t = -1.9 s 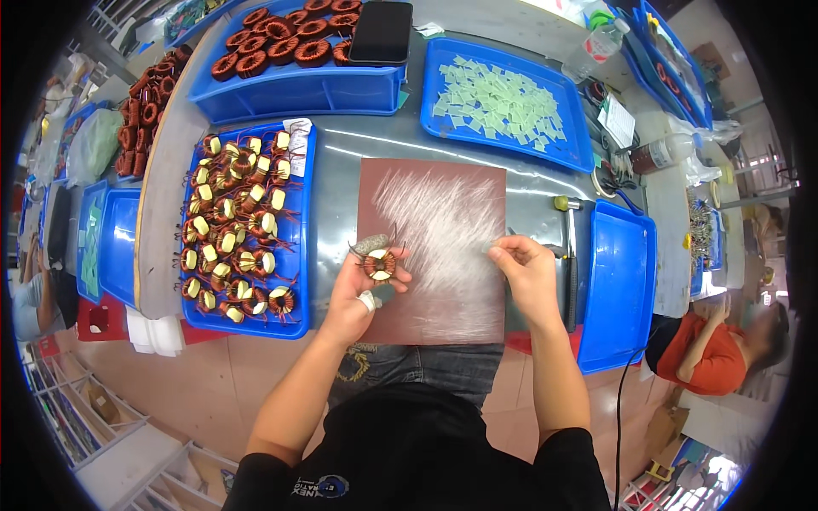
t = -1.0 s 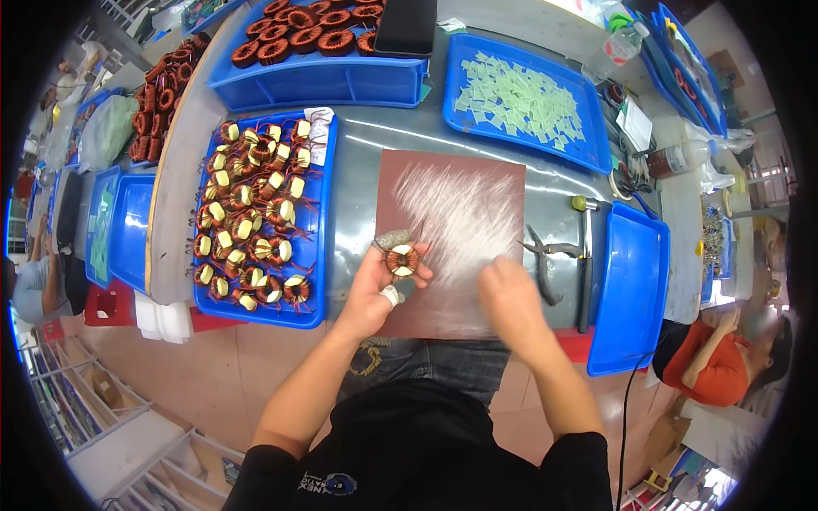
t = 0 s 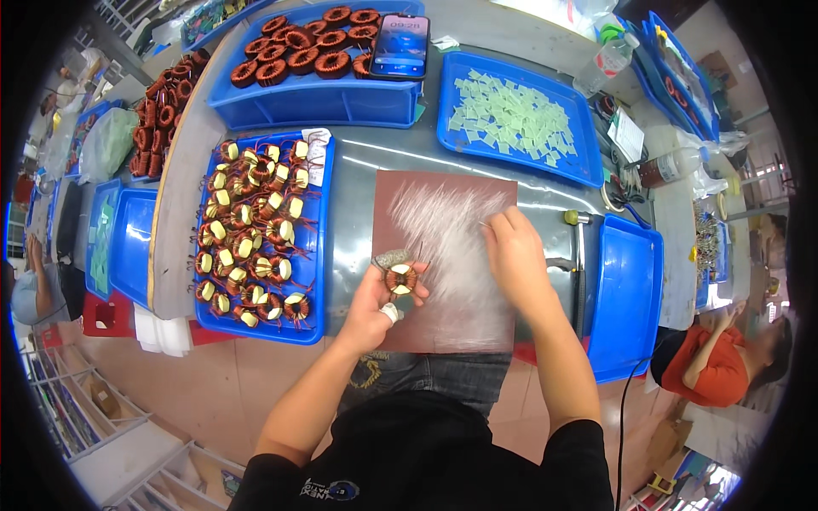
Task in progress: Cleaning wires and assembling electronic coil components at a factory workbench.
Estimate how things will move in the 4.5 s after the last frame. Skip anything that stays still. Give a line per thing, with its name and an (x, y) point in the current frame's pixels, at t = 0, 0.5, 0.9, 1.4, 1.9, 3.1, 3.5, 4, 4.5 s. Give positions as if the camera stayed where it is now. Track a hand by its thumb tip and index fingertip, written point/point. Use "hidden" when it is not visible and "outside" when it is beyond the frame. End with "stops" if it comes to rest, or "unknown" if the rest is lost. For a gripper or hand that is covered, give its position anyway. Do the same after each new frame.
copper-wound toroidal coil with yellow core: (401, 278) (400, 278) (401, 278) (400, 275) (411, 280) (421, 289) (425, 294) stops
small pale green spacer plate: (484, 224) (498, 225) (510, 226) (485, 258) (456, 294) (429, 296) (434, 298) hidden hidden
left hand: (405, 303)/(408, 259) (407, 300)/(408, 256) (401, 302)/(407, 256) (404, 299)/(407, 257) (420, 298)/(418, 261) (423, 307)/(425, 270) (423, 312)/(430, 273) (420, 312)/(428, 273) (422, 311)/(433, 268)
right hand: (484, 236)/(489, 235) (466, 242)/(466, 237) (513, 226)/(510, 224) (465, 311)/(461, 304) (465, 298)/(466, 292) (435, 301)/(438, 297) (439, 303)/(442, 299) stops

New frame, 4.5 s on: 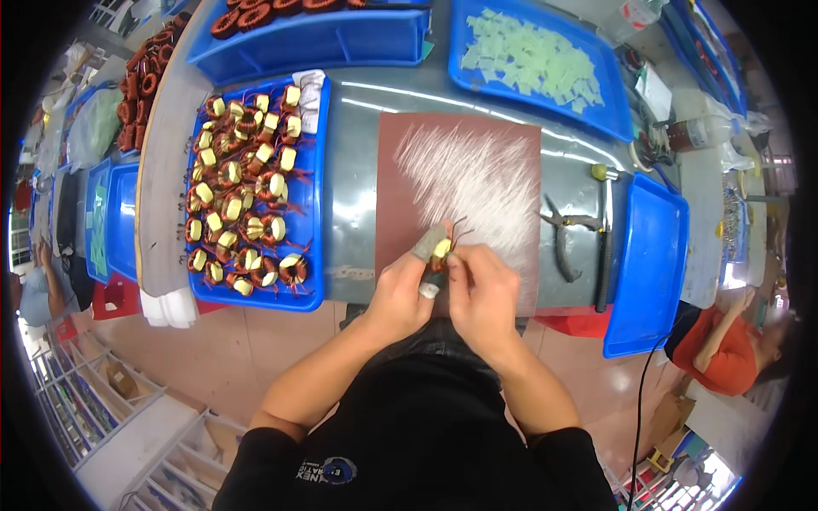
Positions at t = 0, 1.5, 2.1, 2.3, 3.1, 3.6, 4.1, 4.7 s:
copper-wound toroidal coil with yellow core: (440, 253) (447, 259) (451, 264) (449, 263) (420, 245) (425, 260) (448, 266) (440, 256)
small pale green spacer plate: hidden (453, 260) (456, 262) (455, 260) (437, 254) (427, 261) (448, 266) (442, 256)
small mallet with yellow tip and black handle: (606, 233) (606, 233) (606, 233) (606, 233) (606, 233) (604, 223) (609, 220) (531, 303)
left hand: (431, 272)/(443, 225) (431, 286)/(442, 236) (429, 292)/(444, 239) (428, 290)/(443, 237) (428, 266)/(423, 223) (444, 282)/(431, 240) (454, 283)/(443, 251) (439, 281)/(419, 249)
right hand: (454, 261)/(456, 258) (460, 268)/(461, 267) (460, 271)/(465, 271) (461, 273)/(463, 270) (441, 267)/(449, 258) (601, 222)/(615, 208) (608, 216)/(613, 208) (526, 319)/(525, 290)

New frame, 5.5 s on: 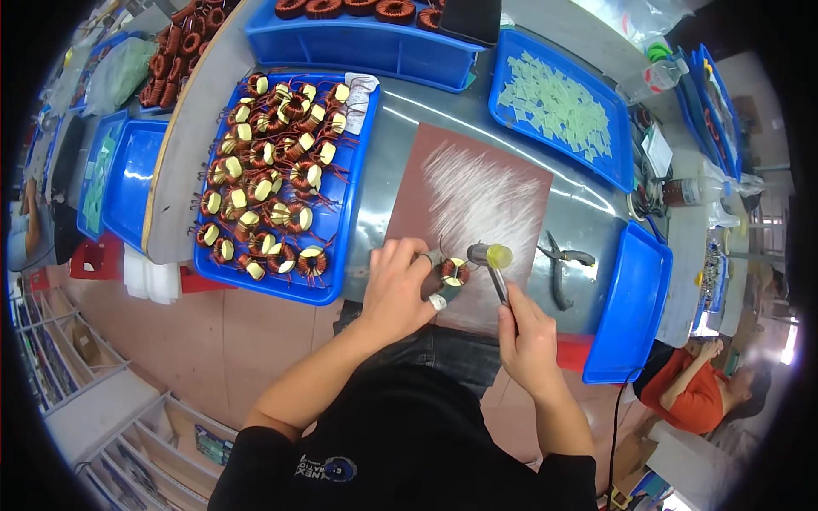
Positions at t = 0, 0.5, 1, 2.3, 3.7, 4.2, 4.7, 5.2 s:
copper-wound toroidal coil with yellow core: (455, 272) (444, 271) (449, 270) (454, 273) (441, 301) (432, 298) stops
small mallet with yellow tip and black handle: (504, 296) (559, 281) (534, 300) (597, 285) stops
dark-handled needle-nose pliers: (559, 255) (559, 255) (559, 255) (559, 255) (486, 315) stops
left hand: (442, 291)/(432, 267) (437, 290)/(430, 260) (440, 289)/(432, 264) (457, 294)/(444, 266) (458, 309)/(458, 284) (448, 308)/(452, 285) stops
right hand: (501, 310)/(504, 283) (556, 294)/(568, 270) (532, 318)/(541, 287) (548, 287)/(563, 260) (480, 327)/(488, 306) (487, 330)/(485, 312) (478, 332)/(477, 314) (475, 331)/(475, 313)

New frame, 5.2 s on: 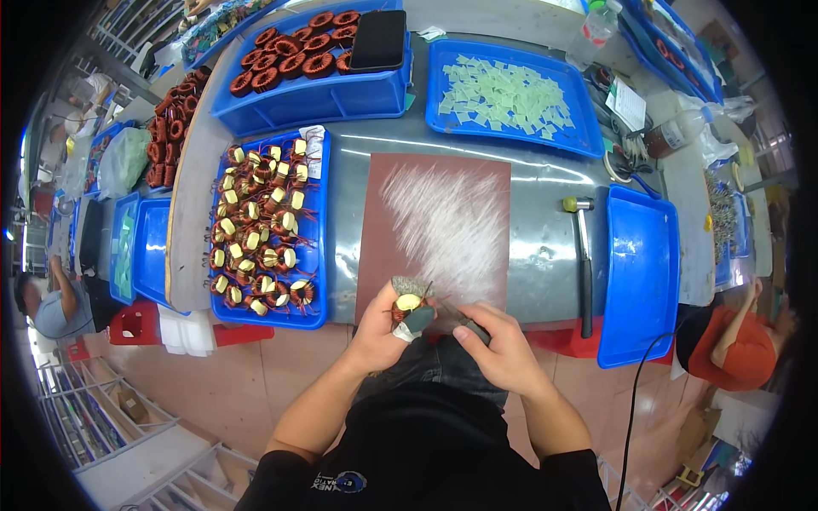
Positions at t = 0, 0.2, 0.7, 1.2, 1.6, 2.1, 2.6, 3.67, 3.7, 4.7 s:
copper-wound toroidal coil with yellow core: (408, 307) (408, 306) (408, 306) (413, 295) (408, 280) (390, 284) (415, 322) (412, 321) (411, 321) (405, 286)
dark-handled needle-nose pliers: (465, 319) (464, 319) (462, 318) (462, 311) (450, 311) (471, 321) (459, 318) (464, 321) (468, 321) (449, 322)
left hand: (428, 316)/(427, 294) (428, 314)/(426, 293) (428, 315)/(428, 295) (419, 290)/(426, 280) (400, 269)/(406, 262) (394, 279)/(402, 267) (431, 325)/(428, 305) (428, 330)/(437, 315) (428, 330)/(437, 315) (400, 276)/(402, 262)
right hand: (457, 332)/(456, 314) (456, 330)/(456, 312) (458, 330)/(457, 313) (456, 329)/(462, 303) (443, 322)/(456, 296) (461, 331)/(472, 301) (459, 332)/(463, 306) (462, 334)/(457, 315) stops

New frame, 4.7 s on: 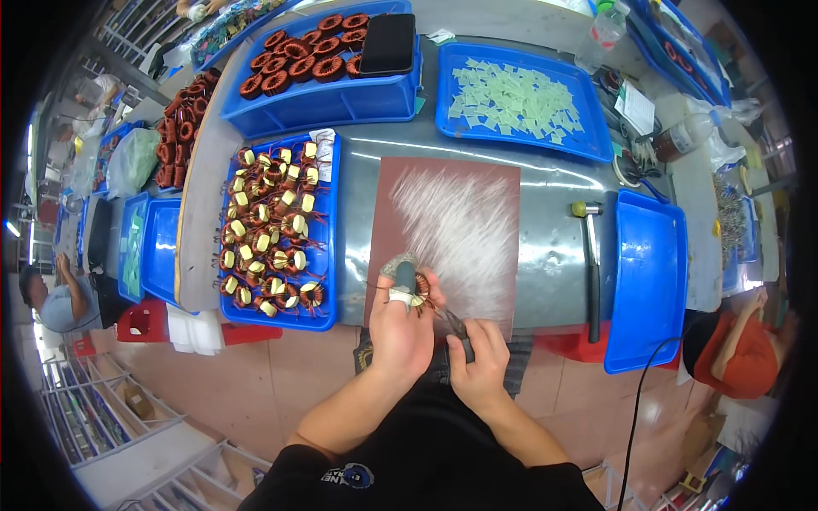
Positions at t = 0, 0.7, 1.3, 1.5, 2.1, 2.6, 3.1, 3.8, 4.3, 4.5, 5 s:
copper-wound toroidal coil with yellow core: (413, 290) (455, 330) (437, 300) (431, 307) (433, 314) (420, 312) (424, 313) (423, 317) (425, 316) (424, 320) (432, 343)
dark-handled needle-nose pliers: (456, 326) (503, 304) (498, 306) (485, 314) (472, 325) (467, 329) (466, 331) (468, 333) stops
left hand: (408, 280)/(410, 266) (438, 348)/(447, 300) (444, 322)/(438, 280) (444, 321)/(444, 290) (442, 326)/(445, 298) (436, 324)/(440, 301) (439, 327)/(437, 298) (435, 326)/(435, 303) (436, 330)/(437, 303) (437, 333)/(436, 305) (438, 365)/(446, 348)
right hand: (448, 337)/(462, 321) (472, 320)/(477, 306) (469, 306)/(474, 298) (464, 319)/(468, 306) (473, 337)/(477, 314) (465, 343)/(468, 320) (461, 348)/(463, 325) (465, 345)/(470, 326) stops

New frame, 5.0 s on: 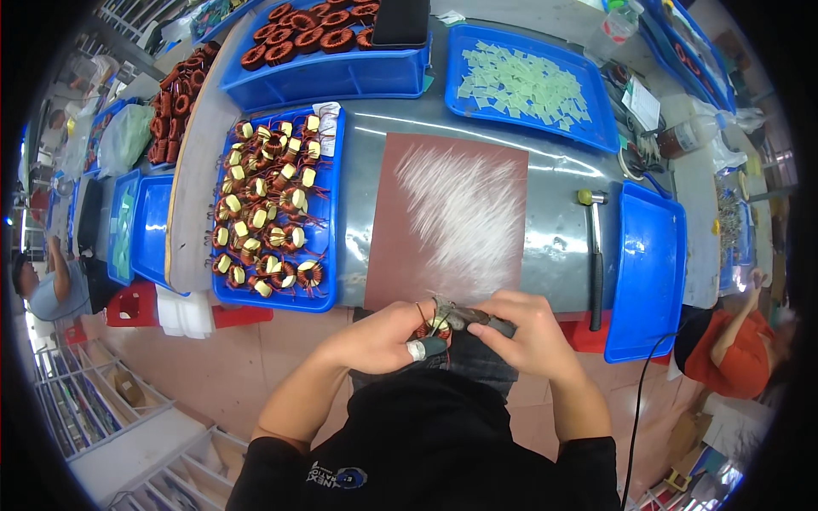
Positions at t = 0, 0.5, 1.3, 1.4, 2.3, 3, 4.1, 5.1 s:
copper-wound toroidal coil with yellow core: (436, 327) (412, 292) (423, 295) (423, 295) (419, 295) (421, 292) (427, 301) (421, 319)
dark-handled needle-nose pliers: (479, 317) (484, 319) (468, 320) (470, 318) (475, 317) (477, 319) (481, 323) (480, 337)
left hand: (442, 349)/(450, 332) (425, 296)/(423, 278) (432, 303)/(431, 284) (432, 302)/(430, 284) (425, 301)/(426, 284) (423, 299)/(428, 283) (433, 312)/(442, 291) (439, 340)/(441, 309)

